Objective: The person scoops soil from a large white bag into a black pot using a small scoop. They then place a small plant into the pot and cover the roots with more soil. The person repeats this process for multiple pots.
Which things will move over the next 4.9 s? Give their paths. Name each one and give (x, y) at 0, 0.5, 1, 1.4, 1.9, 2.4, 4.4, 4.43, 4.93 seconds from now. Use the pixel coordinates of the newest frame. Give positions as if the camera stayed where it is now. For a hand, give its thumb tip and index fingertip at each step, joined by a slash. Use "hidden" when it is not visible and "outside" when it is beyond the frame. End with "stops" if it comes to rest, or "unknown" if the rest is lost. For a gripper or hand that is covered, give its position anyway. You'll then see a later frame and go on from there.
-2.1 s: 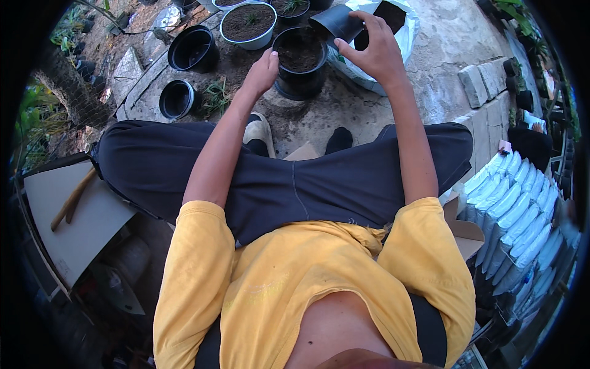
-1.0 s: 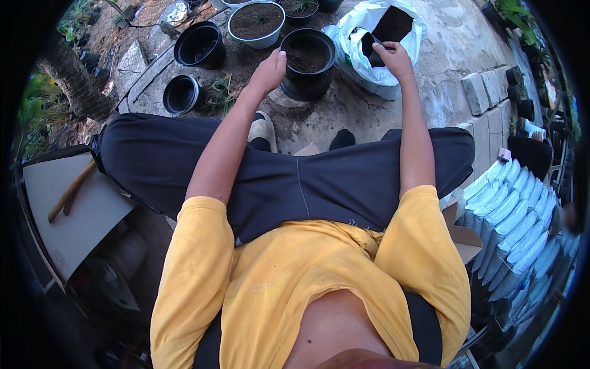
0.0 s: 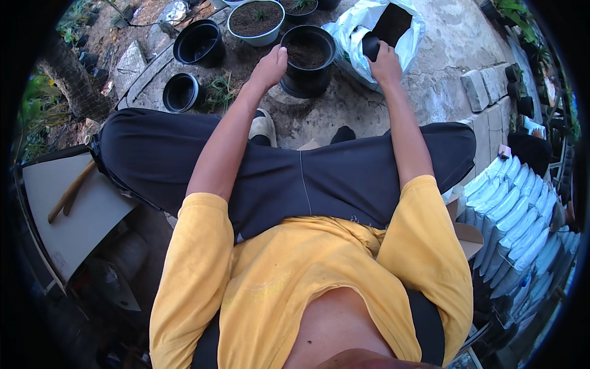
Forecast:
small black plastic scoop pot: (372, 47) (369, 46) (384, 28) (391, 33) (365, 53) (381, 40) (384, 28) (387, 31) (363, 55)
right hand: (366, 59)/(381, 44) (359, 53)/(368, 44) (393, 30)/(405, 26) (379, 40)/(402, 24) (356, 59)/(366, 49) (391, 41)/(401, 42) (375, 38)/(394, 20) (379, 40)/(398, 22) (358, 62)/(366, 50)

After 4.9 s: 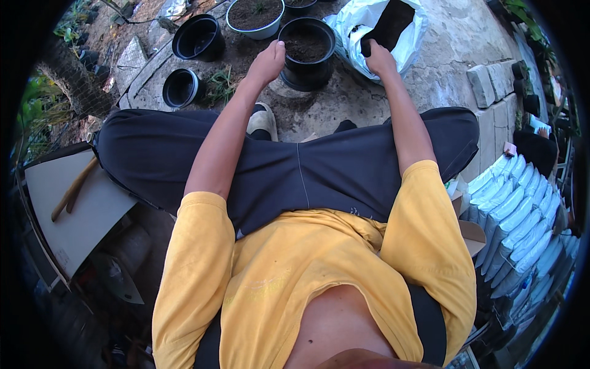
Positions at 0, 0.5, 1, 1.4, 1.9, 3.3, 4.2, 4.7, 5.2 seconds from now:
small black plastic scoop pot: (367, 47) (380, 32) (386, 18) (372, 42) (372, 37) (369, 45) (352, 10) (377, 41) (368, 46)
right hand: (361, 55)/(370, 42) (391, 32)/(398, 32) (382, 16)/(404, 4) (366, 51)/(378, 37) (372, 42)/(380, 37) (362, 51)/(371, 40) (352, 22)/outside (371, 47)/(383, 33) (364, 53)/(369, 41)

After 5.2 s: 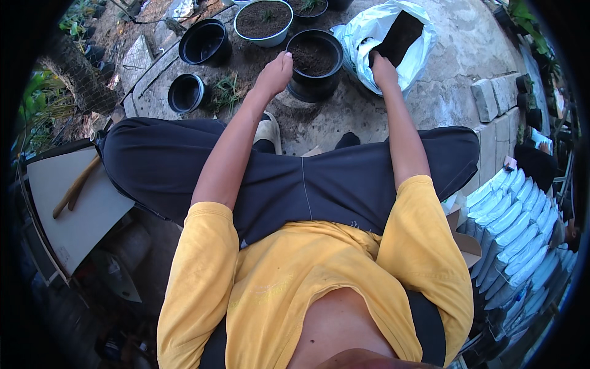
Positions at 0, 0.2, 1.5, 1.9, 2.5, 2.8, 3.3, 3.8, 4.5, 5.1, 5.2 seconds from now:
small black plastic scoop pot: (373, 58) (374, 53) (373, 58) (383, 50) (363, 24) (393, 43) (376, 52) (395, 38) (386, 47) (380, 51) (385, 46)
right hand: (369, 65)/(374, 52) (369, 59)/(372, 48) (370, 67)/(375, 51) (378, 45)/(387, 41) (362, 26)/(384, 12) (383, 46)/(407, 35) (366, 58)/(374, 48) (404, 33)/(416, 34) (381, 52)/(400, 42) (379, 45)/(386, 46) (390, 40)/(396, 44)

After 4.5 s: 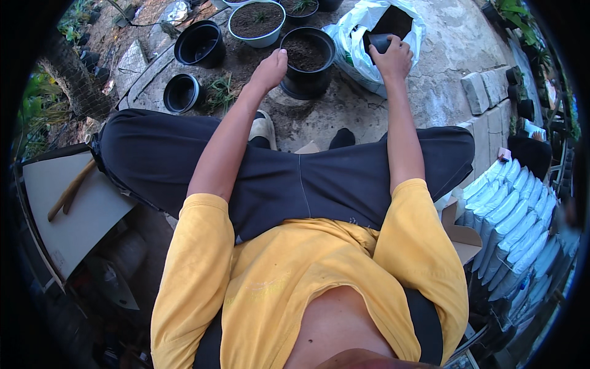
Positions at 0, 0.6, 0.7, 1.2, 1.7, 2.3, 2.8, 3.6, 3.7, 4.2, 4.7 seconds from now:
small black plastic scoop pot: (377, 43) (372, 49) (377, 43) (364, 26) (367, 56) (379, 42) (368, 21) (368, 55) (373, 48) (372, 26) (380, 46)
right hand: (372, 48)/(391, 38) (371, 42)/(377, 44) (381, 37)/(387, 41) (361, 23)/(380, 14) (366, 61)/(372, 49) (385, 36)/(391, 40) (368, 20)/(388, 10) (361, 60)/(366, 50) (367, 48)/(373, 47) (384, 22)/(393, 20) (373, 47)/(392, 38)

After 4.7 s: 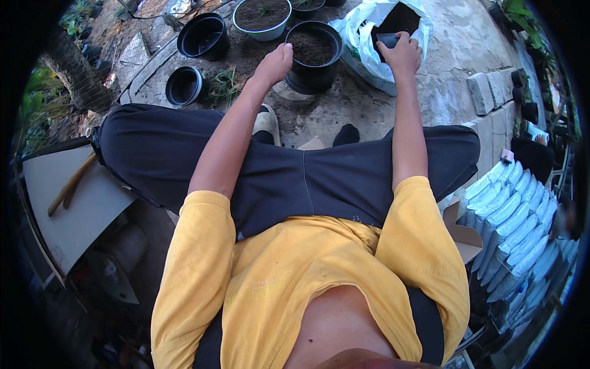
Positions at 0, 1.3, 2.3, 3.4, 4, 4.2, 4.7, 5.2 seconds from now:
small black plastic scoop pot: (387, 42) (352, 15) (379, 45) (391, 30) (384, 29) (385, 27) (394, 27) (403, 30)
right hand: (380, 43)/(399, 35) (353, 24)/(373, 2) (375, 39)/(382, 41) (388, 38)/(414, 27) (384, 36)/(407, 24) (386, 33)/(409, 21) (394, 35)/(417, 25) (404, 37)/(427, 25)

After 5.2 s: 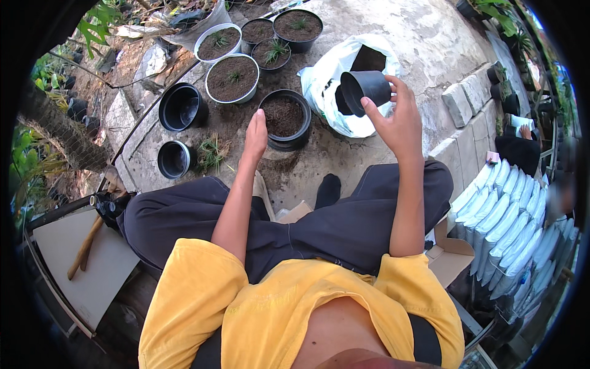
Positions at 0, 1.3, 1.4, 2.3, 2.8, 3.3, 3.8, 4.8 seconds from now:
small black plastic scoop pot: (365, 91) (368, 68) (365, 69) (357, 89) (306, 98) (353, 90) (344, 93) (305, 98)
right hand: (366, 101)/(390, 78) (361, 79)/(375, 63) (360, 80)/(373, 63) (361, 80)/(372, 81) (315, 114)/(331, 80) (352, 99)/(368, 80) (336, 100)/(345, 91) (312, 111)/(327, 77)

